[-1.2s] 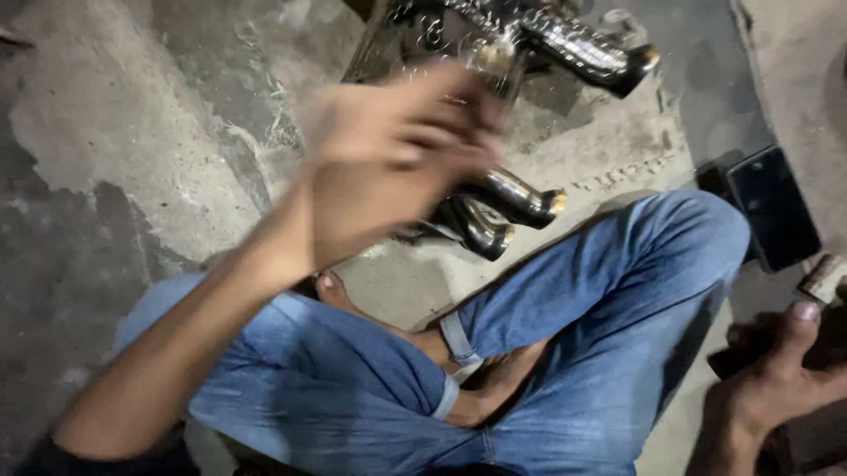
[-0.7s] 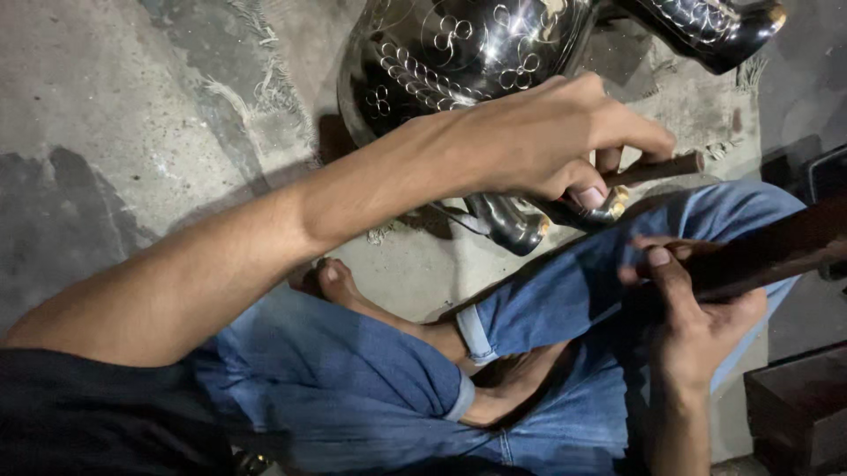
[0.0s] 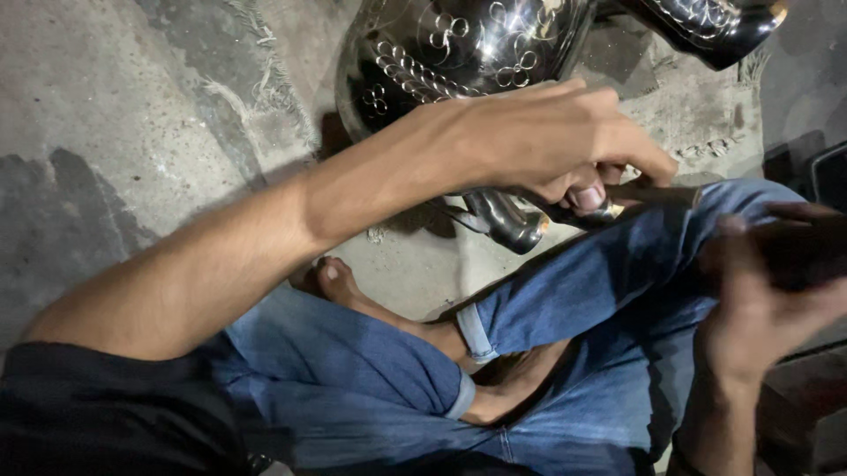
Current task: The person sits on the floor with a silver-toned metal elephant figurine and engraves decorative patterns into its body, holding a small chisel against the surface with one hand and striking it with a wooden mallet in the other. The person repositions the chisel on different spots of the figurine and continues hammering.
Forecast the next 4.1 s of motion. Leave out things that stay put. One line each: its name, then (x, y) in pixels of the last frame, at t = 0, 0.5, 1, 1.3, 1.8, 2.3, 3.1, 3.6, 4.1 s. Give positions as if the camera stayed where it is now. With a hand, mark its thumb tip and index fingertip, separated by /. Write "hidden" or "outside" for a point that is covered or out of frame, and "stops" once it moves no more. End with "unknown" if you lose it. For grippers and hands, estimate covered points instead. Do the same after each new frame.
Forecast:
small metal chisel: (642, 196) (626, 171) (625, 176) (624, 196) (622, 209) (609, 170) (562, 156) (550, 158) hidden
dark wooden mallet stick: (797, 255) (788, 252) (799, 248) (810, 207) (806, 280) (819, 205) outside (842, 98) (627, 92)
left hand: (595, 200)/(665, 182) (587, 172)/(642, 139) (586, 179)/(646, 146) (574, 180)/(642, 173) (582, 197)/(647, 188) (552, 171)/(625, 144) (522, 159)/(578, 143) (546, 178)/(556, 144) (516, 178)/(528, 161)
right hand: (719, 231)/(766, 219) (701, 242)/(739, 234) (722, 229)/(760, 223) (729, 243)/(769, 231) (698, 226)/(756, 223) (713, 201)/(773, 200) (804, 156)/outside (748, 144)/(766, 97) (745, 129)/(705, 87)

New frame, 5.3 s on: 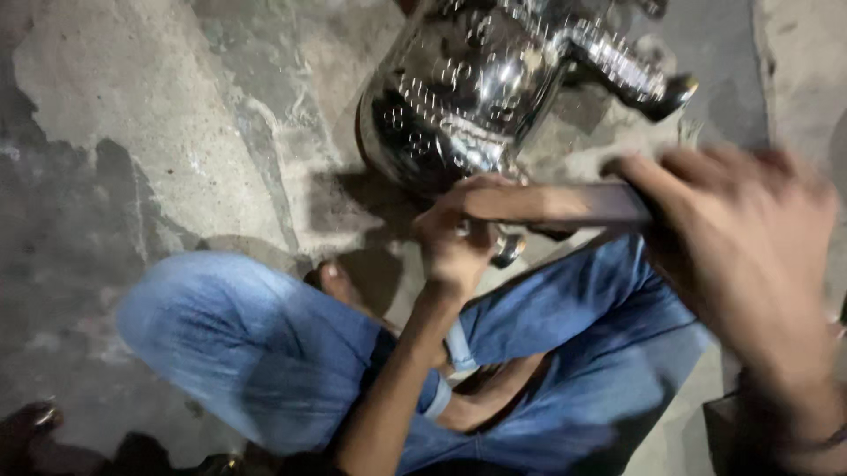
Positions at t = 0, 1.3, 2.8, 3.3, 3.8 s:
small metal chisel: hidden (495, 169) (530, 172) (517, 165) (503, 158)
dark wooden mallet stick: (582, 205) (522, 122) (810, 106) (597, 178) (713, 243)
left hand: (483, 197)/(485, 186) (499, 173)/(507, 171) (518, 180)/(536, 162) (522, 184)/(537, 177) (514, 177)/(519, 165)
right hand: (643, 227)/(631, 158) (617, 144)/(580, 52) (682, 192)/(783, 109) (678, 224)/(690, 147) (639, 255)/(663, 243)

